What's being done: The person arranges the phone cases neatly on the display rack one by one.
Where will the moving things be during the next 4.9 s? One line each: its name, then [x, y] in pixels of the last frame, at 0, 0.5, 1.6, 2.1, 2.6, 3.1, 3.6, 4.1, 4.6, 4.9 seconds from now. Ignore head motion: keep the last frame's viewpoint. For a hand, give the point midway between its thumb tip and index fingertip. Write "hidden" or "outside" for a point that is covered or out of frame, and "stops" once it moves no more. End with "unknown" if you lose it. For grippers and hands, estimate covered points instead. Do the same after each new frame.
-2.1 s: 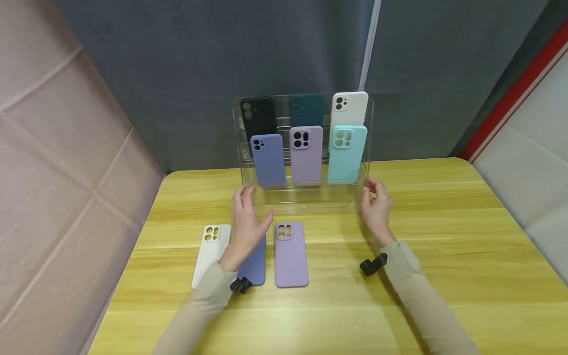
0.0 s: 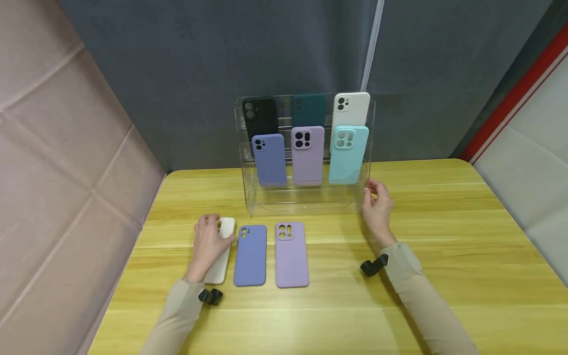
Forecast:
cream white phone case: [217, 250] [228, 238] [256, 212] [269, 191] [273, 176] [275, 180] [273, 183] [274, 185] stops
left hand: [224, 227] [232, 215] [258, 190] [268, 168] [272, 156] [275, 162] [275, 166] [276, 168] stops

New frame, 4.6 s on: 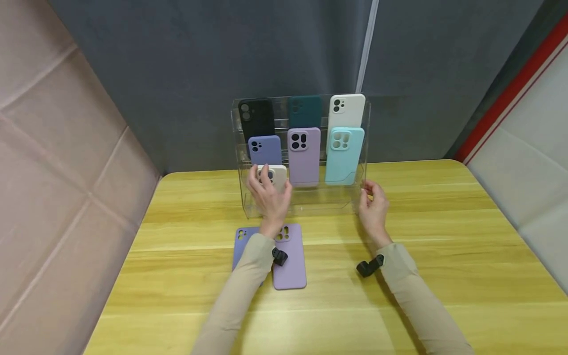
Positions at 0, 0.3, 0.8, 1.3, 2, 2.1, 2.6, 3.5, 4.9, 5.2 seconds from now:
periwinkle blue phone case: [248, 256] [248, 256] [248, 256] [248, 256] [248, 256] [248, 256] [248, 256] [249, 258] [272, 230] [281, 218]
left hand: [276, 172] [275, 172] [274, 175] [272, 190] [260, 216] [259, 219] [257, 232] [258, 238] [276, 209] [287, 198]

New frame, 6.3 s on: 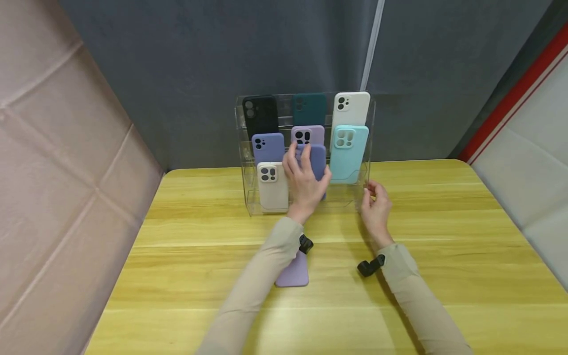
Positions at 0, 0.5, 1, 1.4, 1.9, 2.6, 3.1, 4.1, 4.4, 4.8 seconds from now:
periwinkle blue phone case: [312, 174] [316, 178] [315, 181] [315, 182] [315, 184] [311, 187] stops
left hand: [319, 155] [324, 162] [326, 165] [325, 165] [324, 168] [322, 170] [321, 173] [299, 223] [297, 232] [296, 237]

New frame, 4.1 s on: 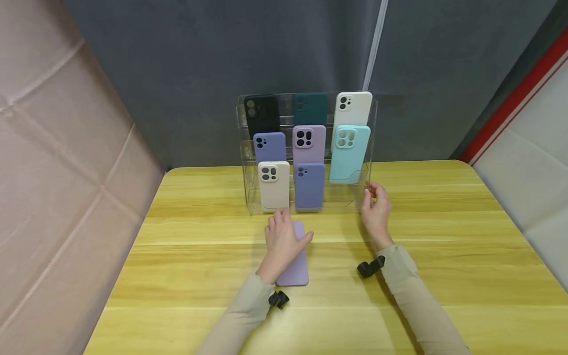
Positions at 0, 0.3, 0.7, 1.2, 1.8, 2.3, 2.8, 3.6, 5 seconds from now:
lilac phone case: [292, 253] [292, 253] [292, 253] [291, 253] [293, 253] [314, 233] [343, 195] [359, 170] [351, 182]
left hand: [300, 222] [298, 232] [297, 237] [296, 237] [300, 235] [320, 211] [349, 175] [365, 152] [361, 169]

